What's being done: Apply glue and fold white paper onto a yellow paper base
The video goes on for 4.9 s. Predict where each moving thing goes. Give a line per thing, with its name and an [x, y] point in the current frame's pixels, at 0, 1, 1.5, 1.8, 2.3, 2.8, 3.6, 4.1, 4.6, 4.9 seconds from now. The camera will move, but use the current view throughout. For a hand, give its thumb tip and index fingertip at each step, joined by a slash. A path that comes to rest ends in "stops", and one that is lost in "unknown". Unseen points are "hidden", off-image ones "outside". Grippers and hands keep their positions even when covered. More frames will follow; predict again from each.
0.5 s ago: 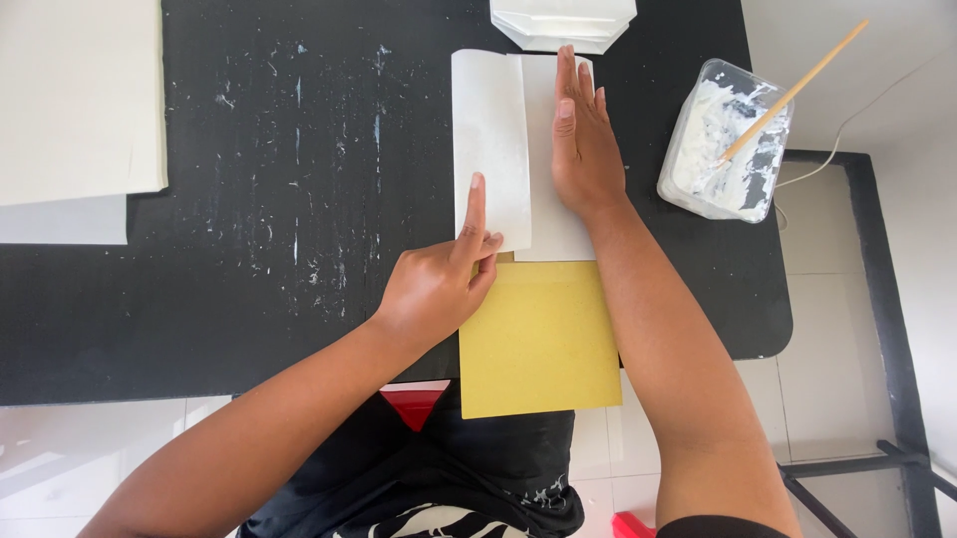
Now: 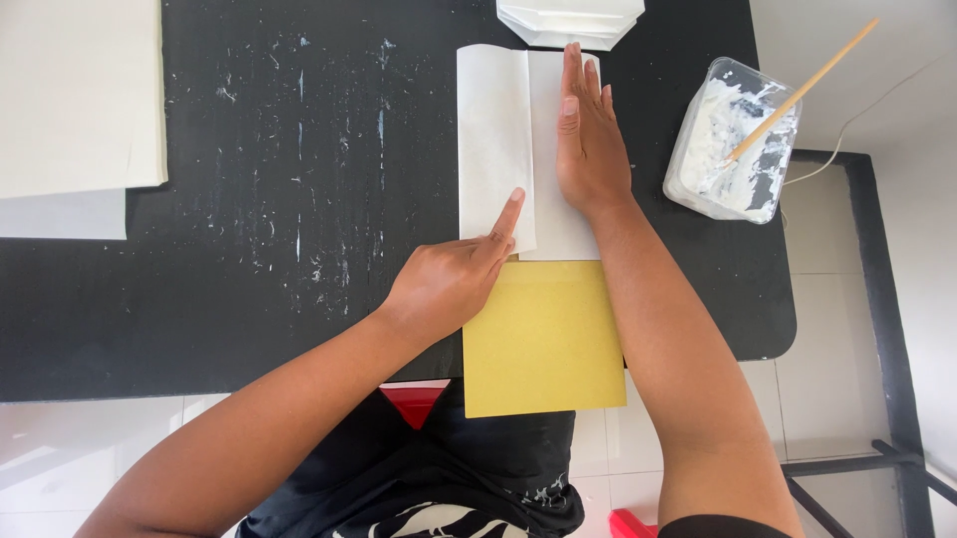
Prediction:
white folded paper: [528, 152] [529, 153] [532, 158] [530, 155] [530, 155] [462, 160] stops
yellow paper base: [541, 336] [541, 336] [541, 336] [541, 336] [540, 338] [475, 349] stops
left hand: [497, 251]/[518, 206] [535, 198]/[539, 147] [544, 98]/[535, 49] [552, 191]/[550, 129] [504, 446]/[553, 337] [460, 456]/[481, 351] [470, 121]/[453, 65] [480, 261]/[476, 195] [487, 206]/[478, 148] [482, 333]/[479, 262]
right hand: [568, 102]/[571, 49] [565, 100]/[572, 47] [569, 100]/[576, 48] [571, 98]/[578, 46] [588, 90]/[617, 45] [532, 137]/[557, 79] [501, 157]/[527, 100] [509, 149]/[525, 101] stops

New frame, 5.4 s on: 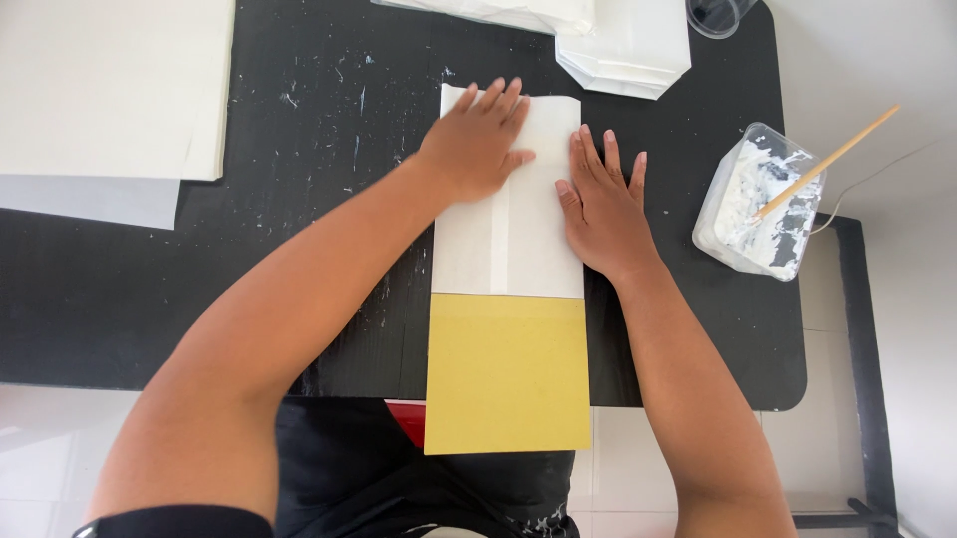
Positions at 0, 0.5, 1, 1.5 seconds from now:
left hand: [536, 153]/[525, 106] [502, 382]/[502, 322] [527, 154]/[520, 100] [506, 379]/[525, 325]

